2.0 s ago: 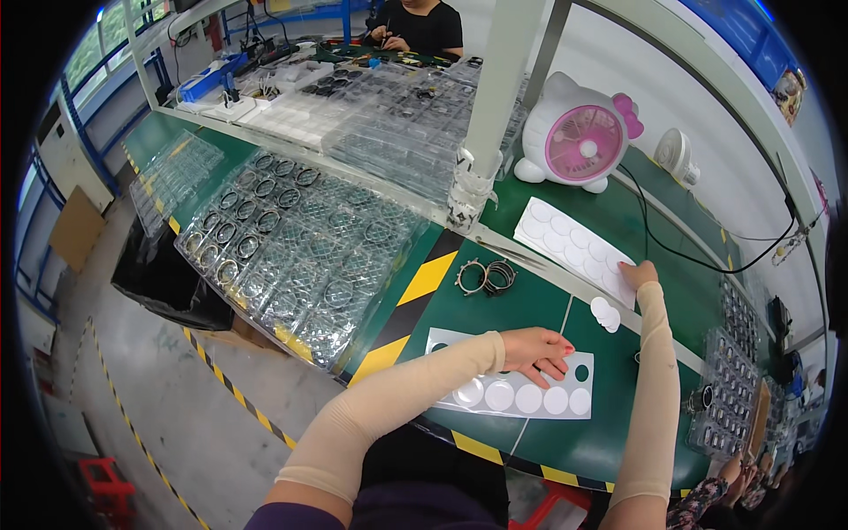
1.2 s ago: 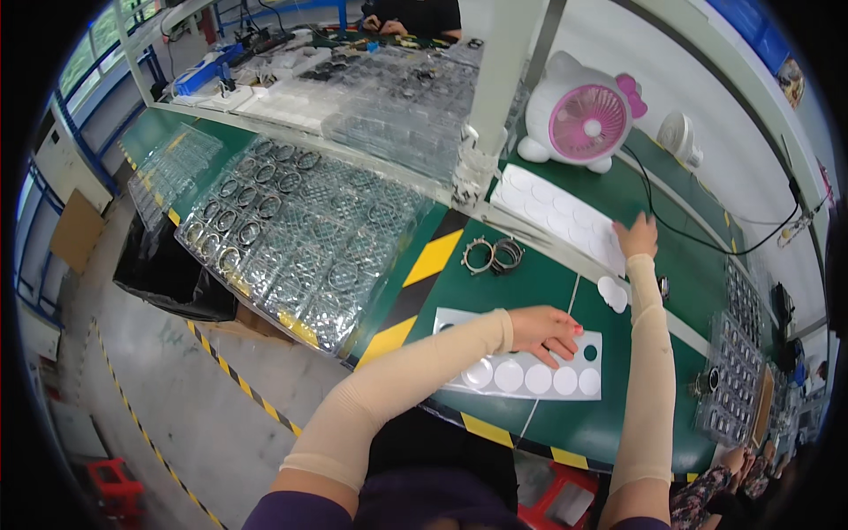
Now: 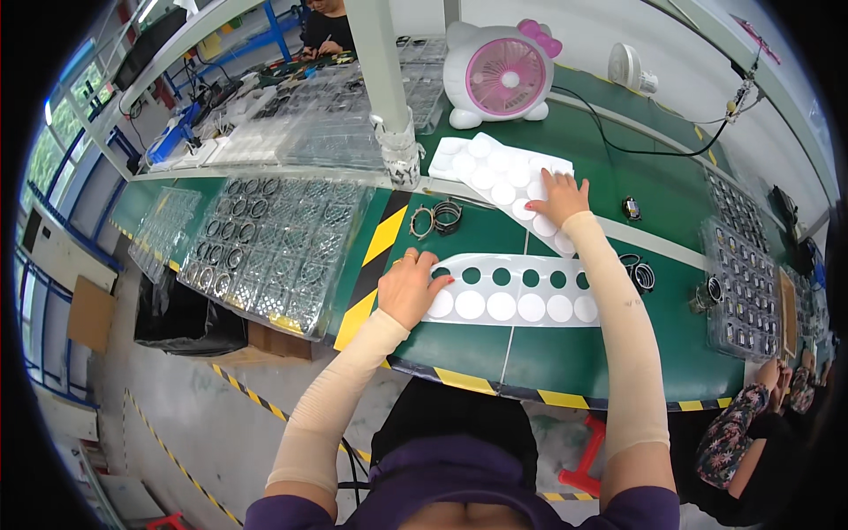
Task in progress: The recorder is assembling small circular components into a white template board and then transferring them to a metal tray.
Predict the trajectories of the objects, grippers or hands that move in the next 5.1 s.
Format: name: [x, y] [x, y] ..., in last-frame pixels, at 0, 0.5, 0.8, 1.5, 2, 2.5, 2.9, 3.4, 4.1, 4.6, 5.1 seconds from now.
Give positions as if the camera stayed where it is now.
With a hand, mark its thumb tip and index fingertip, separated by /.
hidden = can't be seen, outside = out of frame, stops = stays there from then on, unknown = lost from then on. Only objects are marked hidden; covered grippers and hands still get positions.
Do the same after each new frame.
white disc sheet with punched-out holes: [514, 290] [519, 287] [504, 282] [507, 284] [505, 308] [511, 309] [518, 297] stops
metal tweezers: [460, 199] [460, 199] [460, 199] [473, 168] stops
silver watch case ring: [423, 223] [423, 223] [423, 223] [423, 223] [423, 223] [423, 223] [423, 215] [473, 231] [532, 264] stops
white round disc: [470, 305] [470, 305] [470, 305] [470, 305] [470, 305] [487, 316] [487, 323] [535, 248] [535, 261] stops
left hand: [448, 279]/[433, 264] [455, 278]/[444, 272] [456, 277]/[444, 271] [457, 278]/[446, 272] [459, 271]/[457, 269] [460, 282]/[462, 270] [419, 220]/[434, 208] [463, 231]/[468, 229] [519, 240]/[536, 250] stops
right hand: [534, 198]/[545, 169] [531, 153]/[524, 139] [506, 155]/[504, 138] [501, 171]/[502, 164] [483, 307]/[481, 272] [491, 327]/[488, 316] [488, 326]/[488, 319] [533, 260]/[526, 258] [539, 261]/[548, 253] stops

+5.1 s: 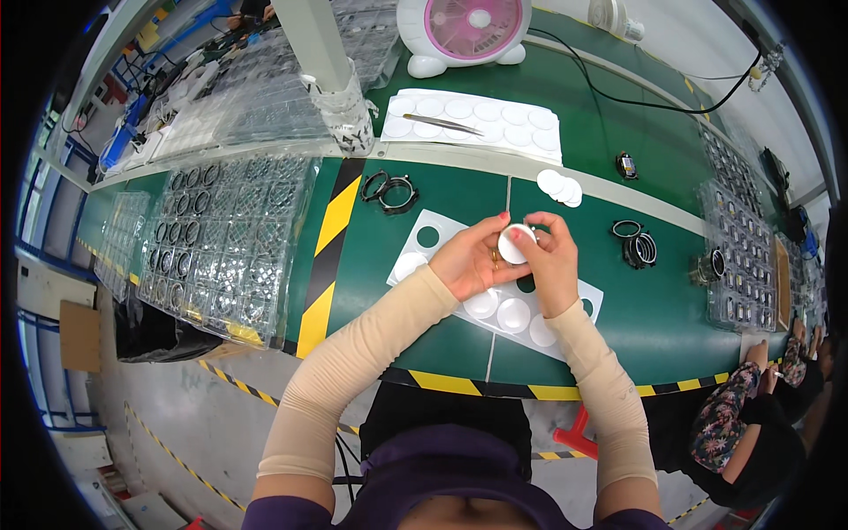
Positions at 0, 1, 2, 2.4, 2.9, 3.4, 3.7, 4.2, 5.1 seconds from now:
silver watch case ring: [515, 244] [519, 252] [503, 224] [501, 207] [495, 207] [511, 213] [498, 217] [473, 206] [540, 194]
white round disc: [517, 244] [523, 252] [503, 225] [506, 229] [511, 235] [514, 264] [540, 251] [584, 200] [592, 212]
left hand: [501, 214]/[516, 222] [503, 222]/[519, 231] [478, 202]/[505, 207] [477, 198]/[496, 209] [471, 190]/[492, 199] [499, 217]/[515, 201] [483, 196]/[509, 202] [456, 178]/[488, 188] [526, 196]/[546, 188]
right hand: [517, 234]/[527, 225] [509, 241]/[509, 233] [526, 231]/[531, 213] [534, 223]/[539, 218] [523, 228]/[516, 201] [506, 238]/[504, 234] [532, 225]/[529, 222] [579, 177]/[574, 178] [578, 197]/[572, 190]

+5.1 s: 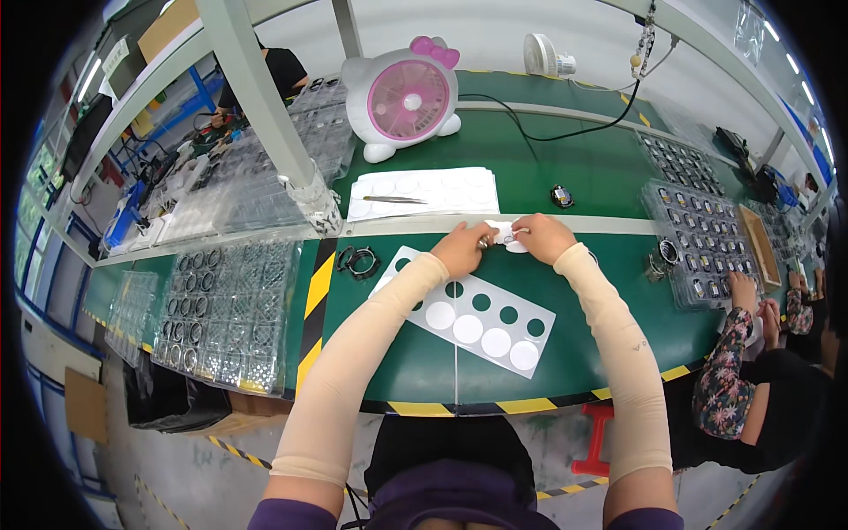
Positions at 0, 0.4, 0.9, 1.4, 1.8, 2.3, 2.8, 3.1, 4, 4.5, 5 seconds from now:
silver watch case ring: [484, 242] [470, 214] [481, 221] [480, 247] [480, 247] [472, 231] [479, 236] [451, 213] [443, 236] [415, 241] [406, 250]
white round disc: [515, 244] [502, 248] [502, 248] [513, 261] [515, 235] [500, 227] hidden hidden hidden hidden hidden
left hand: [475, 247]/[490, 236] [481, 221]/[477, 217] [482, 223]/[481, 219] [478, 247]/[490, 237] [476, 249]/[488, 237] [478, 237]/[489, 228] [475, 235]/[479, 236] [456, 222]/[467, 222] [439, 226]/[457, 228] [416, 237]/[431, 230] [407, 246]/[421, 238]
right hand: [519, 237]/[515, 232] [497, 242]/[489, 231] [511, 239]/[510, 231] [514, 255]/[518, 237] [520, 233]/[525, 209] [504, 224]/[511, 214] [489, 236]/[502, 219] [492, 236]/[506, 214] [509, 221]/[515, 220] [507, 217]/[506, 217] [493, 215]/[494, 217]

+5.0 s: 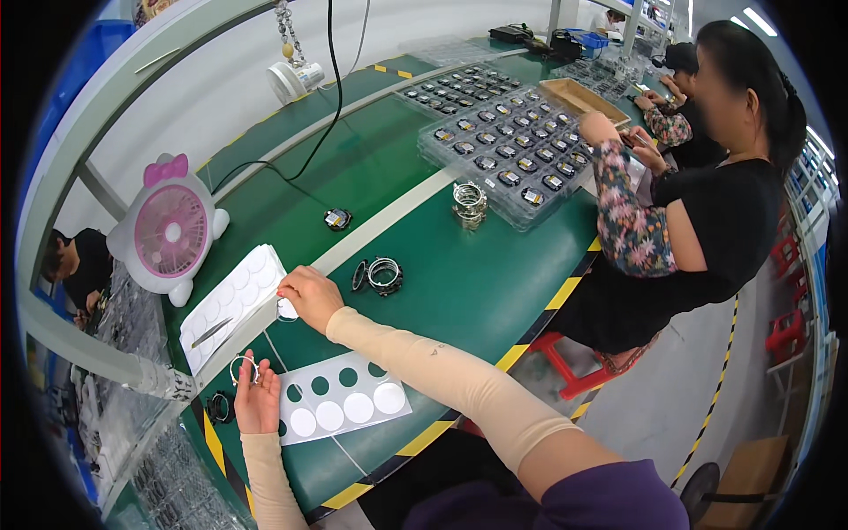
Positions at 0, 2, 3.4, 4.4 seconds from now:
white disc sheet with punched-out holes: [325, 399] [325, 399] [325, 399] [307, 398]
silver watch case ring: [244, 371] [274, 365] [262, 372] [263, 373]
small pile of white discs: [288, 307] [296, 292] [295, 300] [295, 300]
white round disc: [388, 399] [388, 399] [388, 399] [362, 379]
left hand: [240, 369]/[248, 350] [251, 359]/[281, 345] [234, 370]/[265, 356] [234, 369]/[265, 356]
right hand: [283, 288]/[286, 288] [294, 270]/[291, 265] [389, 291]/[386, 269] [370, 364]/[355, 333]

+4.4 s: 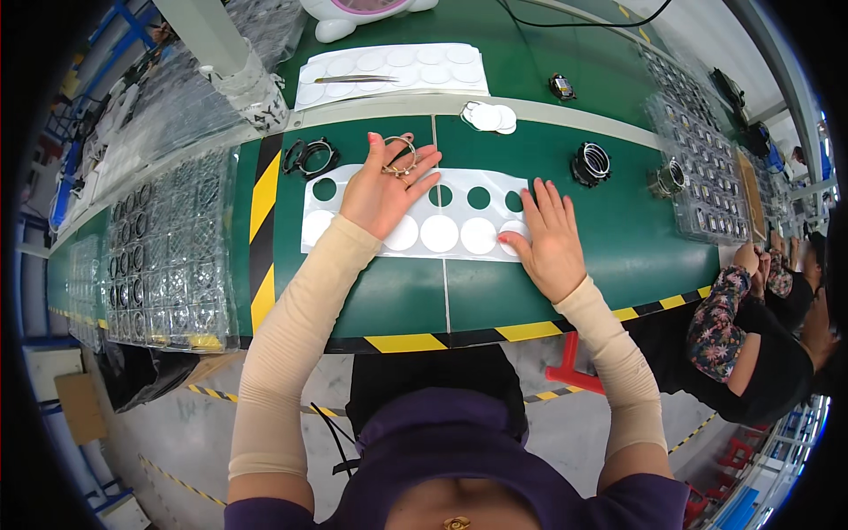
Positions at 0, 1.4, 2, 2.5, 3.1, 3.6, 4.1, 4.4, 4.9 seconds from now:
silver watch case ring: [398, 156] [421, 165] [426, 159] [439, 178] [438, 179] [436, 178] [437, 179] [442, 182] [431, 170]
white round disc: [513, 237] [578, 102] [490, 126] [429, 167] [431, 173] [432, 174] [430, 177] [437, 181] [427, 170]
left hand: [369, 131]/[413, 142] [419, 155]/[433, 146] [390, 137]/[434, 144] [411, 148]/[440, 158] [412, 149]/[432, 156] [411, 149]/[432, 155] [412, 152]/[433, 158] [416, 152]/[438, 158] [407, 143]/[430, 151]
right hand: [518, 228]/[534, 191] [592, 103]/[574, 94] [516, 121]/[492, 119] [445, 165]/[453, 155] [441, 173]/[457, 160] [441, 179]/[456, 165] [417, 184]/[423, 164] [429, 173]/[432, 171] [440, 186]/[441, 146]

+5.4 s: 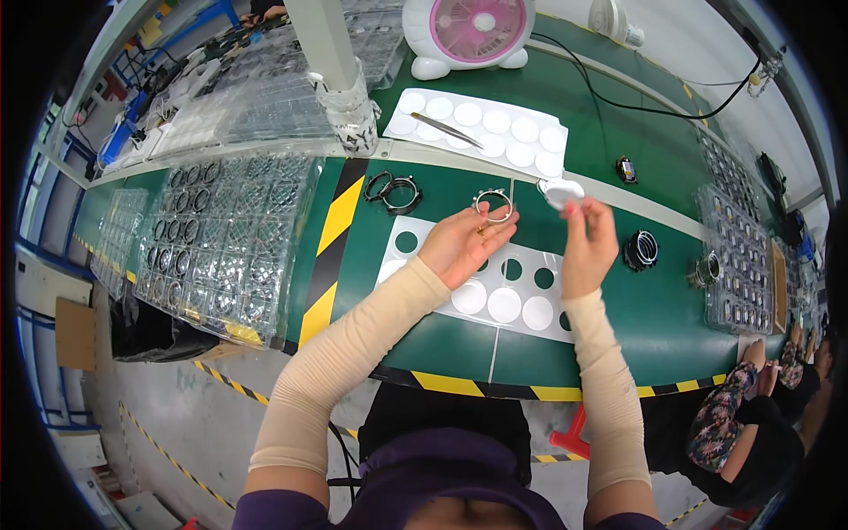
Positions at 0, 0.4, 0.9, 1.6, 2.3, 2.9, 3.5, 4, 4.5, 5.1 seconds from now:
stack of full white disc sheets: [478, 130] [478, 130] [478, 130] [464, 127] [462, 120] [485, 116] [472, 128] [468, 130] [467, 129] [474, 119]
silver watch case ring: [493, 207] [501, 214] [511, 237] [470, 221] [467, 227] [500, 231] [502, 233] stops
left hand: [482, 207]/[486, 208] [500, 232]/[506, 206] [486, 205]/[519, 225] [451, 199]/[474, 208] [459, 210]/[472, 214] [477, 210]/[506, 225] [484, 211]/[512, 225] stops
right hand: [573, 208]/[574, 202] [577, 194]/[587, 175] [528, 222]/[532, 215] [474, 163]/[490, 154] [466, 174]/[484, 155] [553, 251]/[531, 210] [550, 144]/[562, 128] [537, 131]/[545, 122] [524, 112]/[528, 94] [498, 106]/[506, 74]

